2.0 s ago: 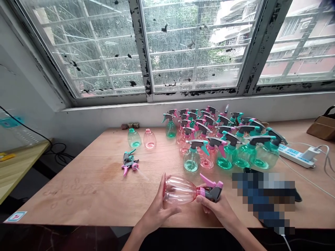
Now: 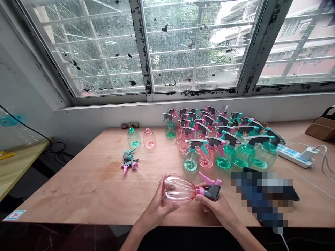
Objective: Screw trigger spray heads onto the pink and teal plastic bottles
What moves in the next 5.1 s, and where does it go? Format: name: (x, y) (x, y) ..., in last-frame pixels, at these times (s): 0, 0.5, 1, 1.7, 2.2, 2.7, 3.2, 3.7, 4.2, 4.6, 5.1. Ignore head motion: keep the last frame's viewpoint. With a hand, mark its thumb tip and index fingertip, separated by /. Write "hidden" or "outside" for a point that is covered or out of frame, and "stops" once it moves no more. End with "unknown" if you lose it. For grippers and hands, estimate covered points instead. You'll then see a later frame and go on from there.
pink spray bottle with pink and grey trigger head: (186, 190) (187, 190) (190, 197) (190, 193) stops
left hand: (177, 205)/(165, 172) (175, 200)/(167, 173) (177, 216)/(167, 179) (176, 206)/(168, 176) (175, 206)/(169, 176) (176, 208)/(168, 176) (176, 208)/(169, 176) (176, 209)/(168, 175) (176, 207)/(168, 175) (176, 208)/(167, 174) (176, 209)/(166, 174)
right hand: (197, 194)/(197, 189) (199, 191)/(201, 189) (203, 196)/(204, 193) stops

